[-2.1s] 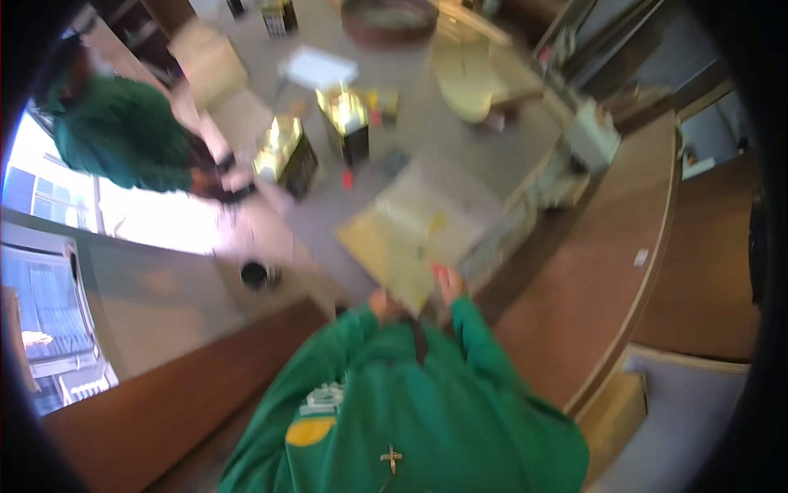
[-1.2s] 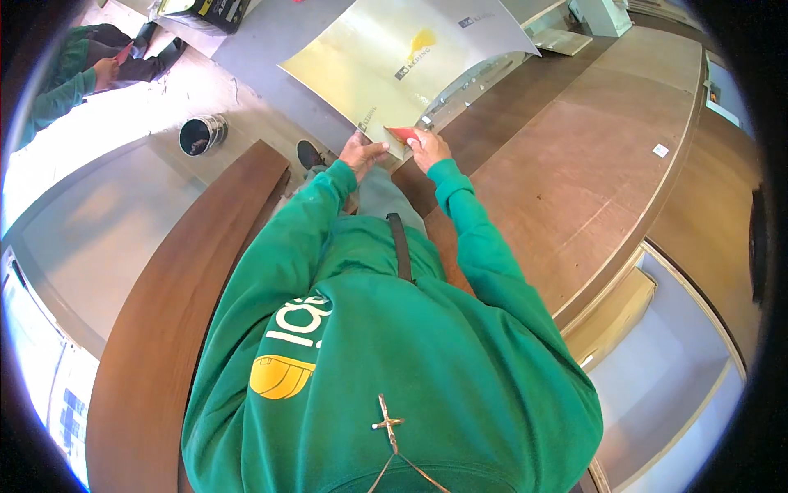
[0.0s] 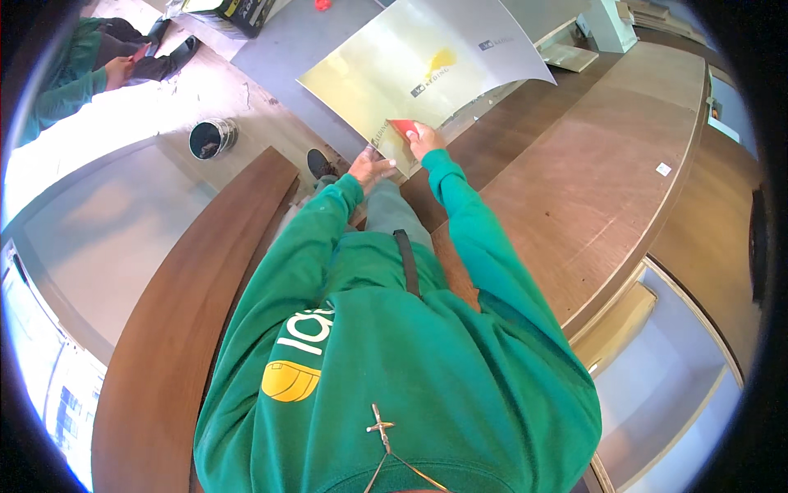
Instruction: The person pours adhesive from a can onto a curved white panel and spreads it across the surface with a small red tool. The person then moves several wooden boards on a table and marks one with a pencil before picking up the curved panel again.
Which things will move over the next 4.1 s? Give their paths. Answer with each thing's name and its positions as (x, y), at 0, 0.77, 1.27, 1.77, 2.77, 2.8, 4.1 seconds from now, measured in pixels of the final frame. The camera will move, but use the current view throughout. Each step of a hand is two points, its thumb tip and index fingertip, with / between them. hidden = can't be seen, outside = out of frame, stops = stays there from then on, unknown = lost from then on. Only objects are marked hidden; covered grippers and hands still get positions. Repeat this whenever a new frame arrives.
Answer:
curved cream laminate panel: (421, 74) (423, 76) (417, 70) (432, 52) (459, 46) (459, 44) (435, 71)
small red spreader: (403, 127) (387, 159) (470, 103) (468, 90) (514, 78) (521, 75) (439, 54)
left hand: (395, 164)/(389, 141) (348, 132)/(385, 141) (358, 126)/(376, 130) (336, 114)/(322, 103) outside outside (387, 149)/(385, 133)
right hand: (408, 131)/(412, 123) (397, 166)/(392, 157) (472, 108)/(471, 102) (473, 92)/(470, 84) (522, 88)/(513, 71) (529, 83)/(520, 64) (445, 62)/(441, 51)

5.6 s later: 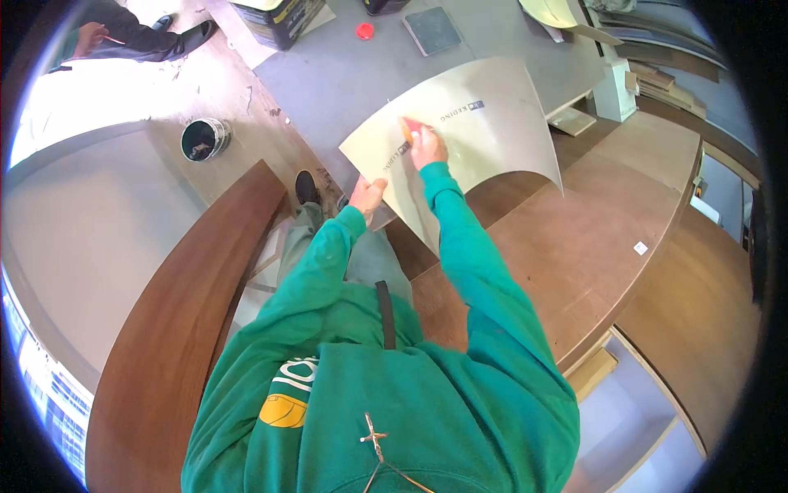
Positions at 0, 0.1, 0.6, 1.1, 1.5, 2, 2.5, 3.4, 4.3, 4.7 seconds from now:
small red spreader: (414, 128) (429, 112) (428, 104) (396, 125) (400, 132) (414, 109) (403, 118) (409, 129) (369, 130) (390, 132)
left hand: (388, 180)/(387, 165) (386, 183)/(384, 168) (384, 183)/(382, 169) (387, 181)/(383, 162) (390, 182)/(382, 162) (385, 183)/(380, 164) (381, 183)/(377, 166) (378, 183)/(375, 168) (376, 183)/(375, 166) (378, 180)/(365, 159)
right hand: (416, 134)/(417, 129) (427, 119)/(428, 115) (429, 110)/(428, 102) (411, 131)/(404, 119) (407, 140)/(407, 134) (418, 115)/(416, 108) (412, 124)/(408, 114) (413, 135)/(409, 123) (377, 141)/(374, 132) (395, 138)/(398, 130)

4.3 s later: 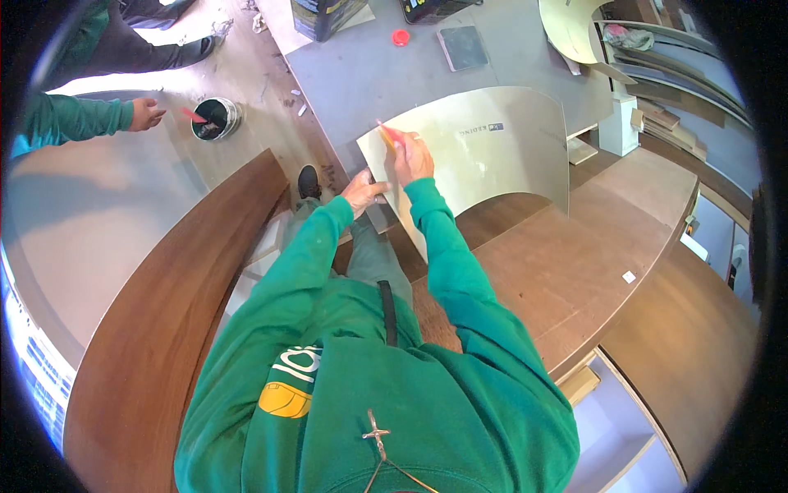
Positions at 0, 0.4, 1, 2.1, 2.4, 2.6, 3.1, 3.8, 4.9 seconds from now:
small red spreader: (390, 134) (409, 139) (376, 139) (444, 167) (454, 155) (433, 162) (393, 171) (457, 154) (465, 169)
left hand: (390, 186)/(389, 170) (393, 183)/(380, 162) (385, 187)/(378, 161) (400, 205)/(395, 193) (411, 222)/(407, 202) (405, 220)/(405, 203) (404, 223)/(403, 196) (400, 197)/(399, 185) (403, 214)/(401, 193)
right hand: (397, 145)/(395, 136) (412, 146)/(416, 138) (381, 145)/(381, 137) (445, 175)/(440, 163) (457, 166)/(456, 155) (438, 173)/(436, 162) (400, 178)/(399, 169) (459, 162)/(459, 150) (468, 178)/(468, 163)

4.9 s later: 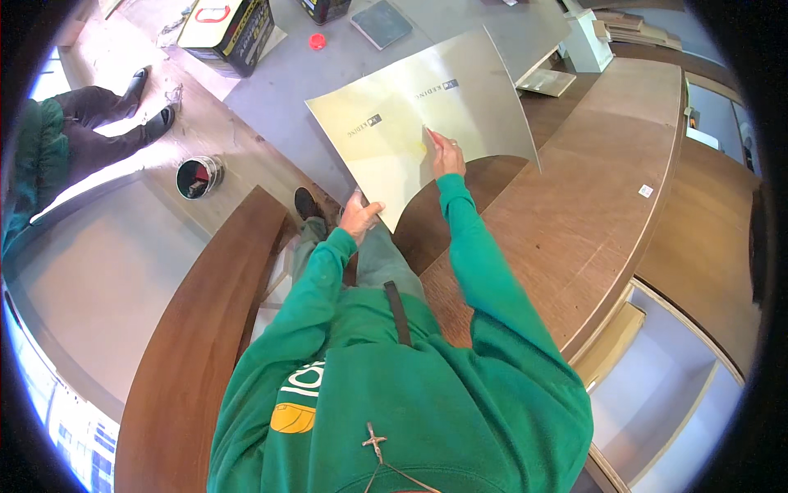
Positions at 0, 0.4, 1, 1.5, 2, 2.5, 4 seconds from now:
curved cream laminate panel: (426, 113) (429, 113) (410, 125) (424, 111) (429, 115) (428, 114) (440, 110)
small red spreader: (433, 138) (394, 155) (359, 163) (434, 135) (421, 169) (427, 165) (452, 192)
left hand: (382, 204)/(376, 184) (377, 206)/(375, 187) (377, 206)/(375, 186) (381, 206)/(381, 190) (387, 205)/(386, 187) (390, 202)/(387, 182) (414, 191)/(389, 168)
right hand: (439, 146)/(435, 131) (400, 164)/(400, 155) (366, 169)/(364, 158) (439, 139)/(435, 129) (433, 174)/(427, 162) (435, 175)/(428, 163) (455, 196)/(454, 187)

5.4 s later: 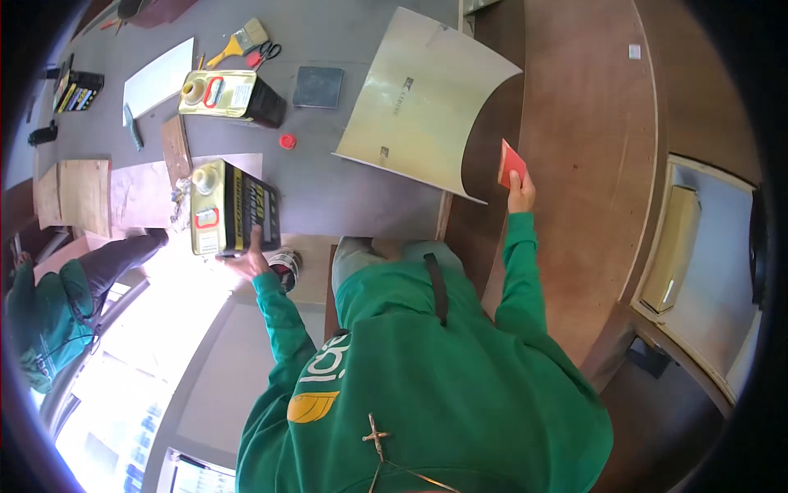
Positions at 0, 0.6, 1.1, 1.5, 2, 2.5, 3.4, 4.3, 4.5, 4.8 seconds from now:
curved cream laminate panel: (416, 108) (417, 125) (410, 129) (412, 129) (422, 111) stops
small red spreader: (511, 164) (454, 209) (436, 221) (437, 216) (448, 209) (460, 199) (460, 175) (475, 163) (489, 162) (486, 164)
black and gold adhesive can: (234, 210) (292, 241) (371, 230) (393, 224) (399, 218) (402, 218) (385, 228) (223, 198) (203, 177) (201, 167)
left hand: (256, 228)/(223, 240) (307, 287)/(246, 270) (358, 278)/(321, 242) (374, 270)/(346, 230) (376, 263)/(351, 220) (379, 262)/(356, 220) (376, 270)/(334, 241) (251, 216)/(212, 231) (233, 186)/(201, 206) (235, 177)/(203, 200)
right hand: (515, 170)/(516, 162) (468, 220)/(462, 204) (450, 231)/(443, 218) (450, 230)/(444, 215) (456, 223)/(455, 206) (468, 214)/(467, 197) (474, 184)/(463, 171) (485, 169)/(475, 158) (496, 170)/(490, 158) (494, 171)/(490, 160)

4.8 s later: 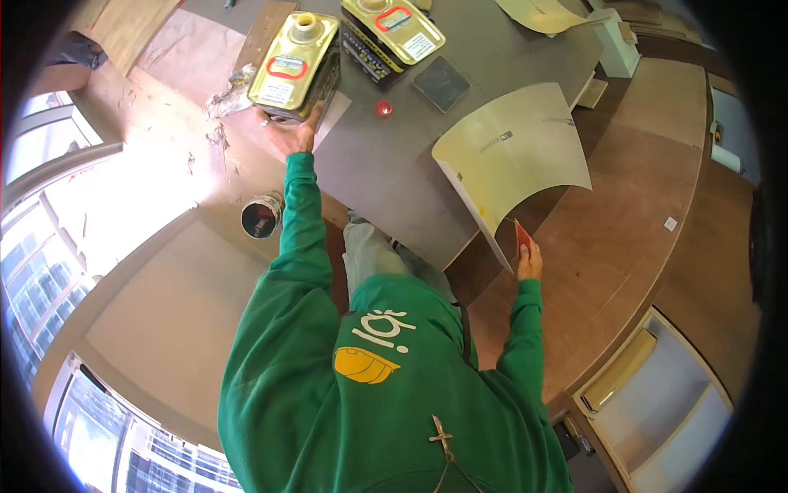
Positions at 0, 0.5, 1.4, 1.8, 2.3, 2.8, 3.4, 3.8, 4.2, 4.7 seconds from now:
curved cream laminate panel: (512, 155) (512, 155) (499, 172) (494, 173) (487, 173) stops
small red spreader: (522, 237) (529, 221) (503, 212) (491, 193) (462, 217) (485, 211) (494, 220) (494, 231) (470, 224) (475, 255)
black and gold adhesive can: (297, 69) (298, 103) stops
left hand: (319, 104)/(266, 102) (334, 140)/(279, 129) (487, 246)/(461, 222) (468, 254)/(459, 232) (459, 254)/(455, 235) stops
right hand: (525, 246)/(526, 235) (531, 227)/(532, 219) (506, 221)/(504, 208) (495, 202)/(492, 191) (473, 220)/(467, 212) (492, 218)/(491, 211) (499, 225)/(497, 218) (498, 238)/(493, 229) (476, 232)/(477, 225) (482, 263)/(476, 253)

